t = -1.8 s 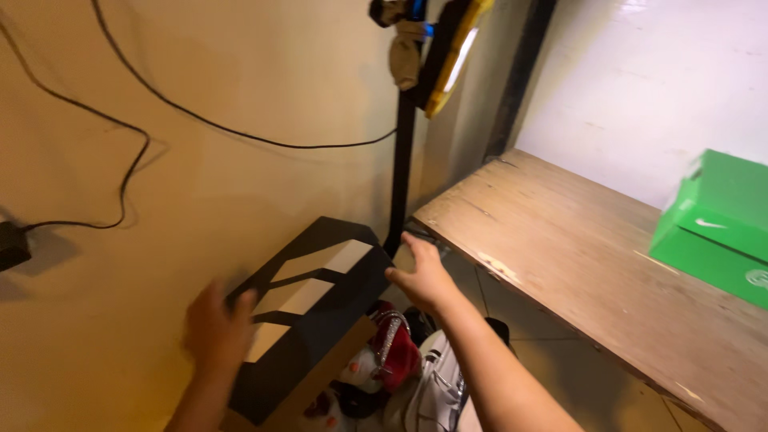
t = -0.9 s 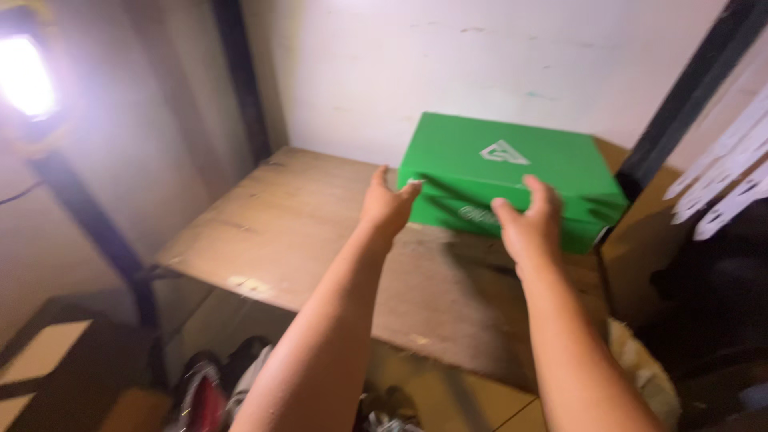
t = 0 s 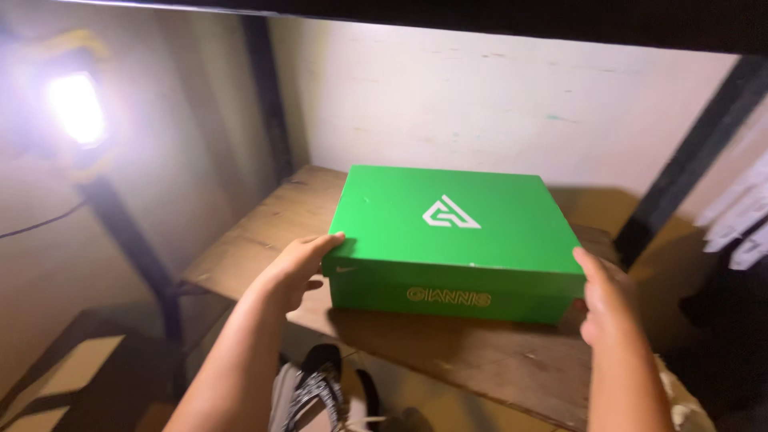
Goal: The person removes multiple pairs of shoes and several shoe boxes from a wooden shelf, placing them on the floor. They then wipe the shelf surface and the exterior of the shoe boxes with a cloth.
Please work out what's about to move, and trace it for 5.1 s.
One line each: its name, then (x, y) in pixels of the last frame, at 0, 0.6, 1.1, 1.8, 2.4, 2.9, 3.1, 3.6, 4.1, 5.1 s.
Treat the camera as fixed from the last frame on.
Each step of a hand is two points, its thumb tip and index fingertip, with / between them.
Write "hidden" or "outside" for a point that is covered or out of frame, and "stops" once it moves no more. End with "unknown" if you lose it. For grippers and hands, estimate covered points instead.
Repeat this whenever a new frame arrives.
green Giannis shoe box: (452, 240) (380, 249) (214, 312) (64, 367) (71, 340) stops
beige cleaning cloth: (678, 402) (678, 402) (678, 402) (678, 402) (678, 402) (678, 402) (678, 402) outside (418, 293) (400, 243)
left hand: (338, 235)/(345, 243) (223, 277)/(274, 284) outside outside (77, 394)/outside (377, 326)/(357, 277) (420, 304)/(403, 267) (417, 287)/(399, 265) (410, 262)/(391, 247) (436, 201)/(435, 195)
right hand: (579, 254)/(576, 256) (498, 265)/(495, 251) (330, 304)/(332, 261) (68, 297)/(97, 246) (252, 311)/(258, 273) (593, 351)/(608, 312) (626, 373)/(642, 330) (651, 350)/(646, 337) (483, 217)/(485, 193) (440, 201)/(437, 191)

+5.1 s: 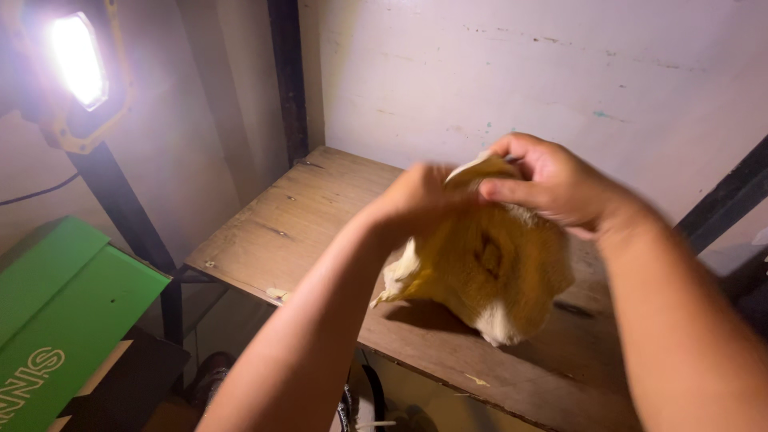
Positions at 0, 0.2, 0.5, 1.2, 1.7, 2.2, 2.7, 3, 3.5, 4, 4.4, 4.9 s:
beige cleaning cloth: (480, 258) (468, 222) (523, 158) (448, 260) (417, 247) (400, 239) (321, 205) (425, 214) (454, 203) (279, 171) (448, 192) (476, 213)
left hand: (482, 200)/(477, 193) (482, 142)/(476, 145) (479, 170)/(474, 165) (356, 232)/(340, 216) (331, 215)/(318, 205) (319, 200)/(311, 196) (309, 202)/(299, 194) (314, 204)/(299, 197) (302, 196)/(293, 191) (293, 195)/(284, 184) (308, 202)/(289, 191) (307, 203)/(292, 197)
right hand: (486, 200)/(481, 188) (545, 172)/(539, 165) (581, 198)/(590, 192) (445, 239)/(469, 236) (395, 243)/(423, 224) (405, 238)/(421, 216) (301, 235)/(307, 207) (433, 225)/(432, 203) (457, 202)/(472, 186) (283, 202)/(285, 175) (462, 197)/(463, 178) (485, 220)/(487, 201)

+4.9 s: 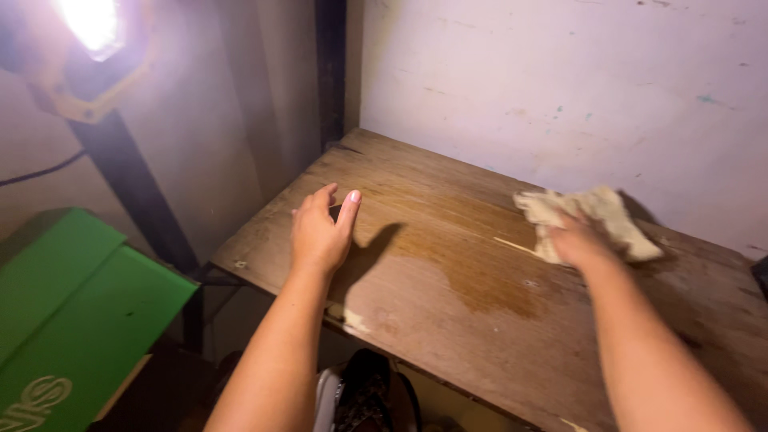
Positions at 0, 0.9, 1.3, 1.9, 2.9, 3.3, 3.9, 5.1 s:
beige cleaning cloth: (584, 224) (364, 241) (486, 308) (521, 322) (612, 316) (664, 258) (721, 321) (592, 264)
left hand: (354, 194)/(332, 184) (360, 234)/(348, 219) (417, 247)/(397, 223) (423, 261)/(392, 223) (630, 317)/(583, 279) (648, 337)/(589, 287) (658, 332)/(595, 284) (536, 259)/(497, 241)
right hand: (544, 225)/(546, 203) (341, 295)/(348, 241) (448, 334)/(448, 288) (498, 345)/(493, 305) (585, 349)/(572, 306) (631, 249)/(626, 230) (675, 307)/(680, 280) (537, 267)/(543, 240)

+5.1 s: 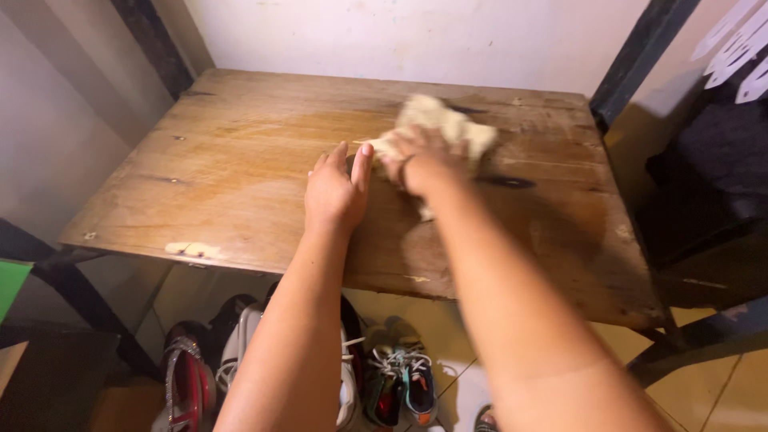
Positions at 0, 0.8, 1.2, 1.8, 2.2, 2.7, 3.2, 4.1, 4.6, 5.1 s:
beige cleaning cloth: (434, 142) (485, 159) (473, 229) (464, 161) (387, 186) (288, 199) (163, 184) (228, 118) (340, 98) (362, 161)
left hand: (367, 149)/(344, 145) (371, 148)/(344, 147) (354, 143)/(347, 147) (353, 143)/(342, 145) (337, 139)/(329, 138) (232, 130)/(242, 147) (98, 133)/(114, 142) (191, 146)/(192, 150) (186, 145)/(195, 157) (218, 166)/(209, 167)
right hand: (384, 158)/(392, 132) (441, 168)/(448, 146) (439, 252)/(440, 214) (420, 170)/(431, 143) (351, 220)/(352, 197) (245, 241)/(249, 200) (111, 230)/(105, 181) (203, 139)/(211, 117) (304, 99)/(317, 83) (326, 170)/(335, 141)

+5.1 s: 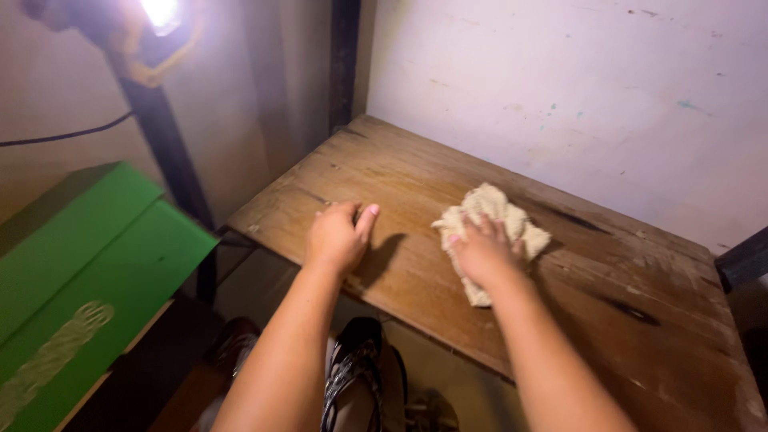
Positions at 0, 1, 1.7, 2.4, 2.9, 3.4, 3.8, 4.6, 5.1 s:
green Giannis shoe box: (90, 288) outside outside (455, 269) (467, 258) (467, 251) (481, 248) (482, 258) (499, 260)
beige cleaning cloth: (490, 238) (168, 351) outside (506, 378) (677, 352) (563, 238) (380, 181) (558, 198) (404, 201)
left hand: (377, 207)/(361, 203) (75, 314)/(33, 263) (194, 406)/(151, 337) (521, 280)/(526, 251) (528, 307)/(541, 260) (371, 179)/(336, 168) (366, 181)/(311, 164) (368, 225)/(364, 207) (351, 159)/(329, 145)
right hand: (455, 235)/(467, 211) (171, 304)/(154, 302) (310, 397)/(308, 346) (524, 340)/(504, 312) (695, 350)/(667, 320) (502, 235)/(510, 202) (336, 237)/(330, 187) (535, 191)/(546, 166) (344, 259)/(348, 201)

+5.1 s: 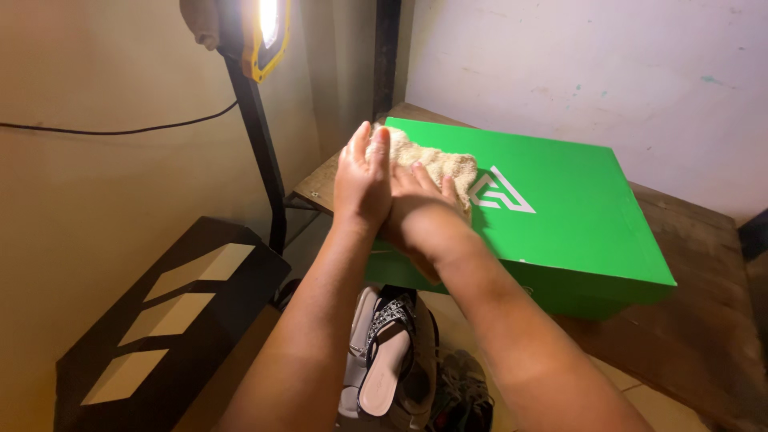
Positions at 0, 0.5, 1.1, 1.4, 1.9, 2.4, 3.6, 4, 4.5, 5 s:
green Giannis shoe box: (504, 216) (499, 209) (501, 208) (492, 207) (490, 203) (501, 202) (501, 201) (491, 206) stops
beige cleaning cloth: (426, 168) (522, 213) (638, 197) (653, 219) (643, 263) (697, 302) (414, 174) (456, 156) (647, 195) (667, 286)
left hand: (382, 131)/(366, 124) (423, 174)/(404, 152) (436, 193)/(416, 166) (438, 188)/(415, 167) (457, 183)/(438, 150) (464, 182)/(442, 150) (355, 160)/(377, 165) (361, 184)/(362, 164) (365, 178)/(367, 164) (366, 216)/(353, 187)
right hand: (375, 213)/(380, 169) (508, 244)/(514, 213) (662, 178)/(634, 178) (672, 218)/(654, 207) (609, 263)/(654, 256) (670, 301)/(694, 291) (409, 201)/(393, 168) (442, 163)/(427, 138) (640, 186)/(640, 169) (653, 216)/(644, 208)

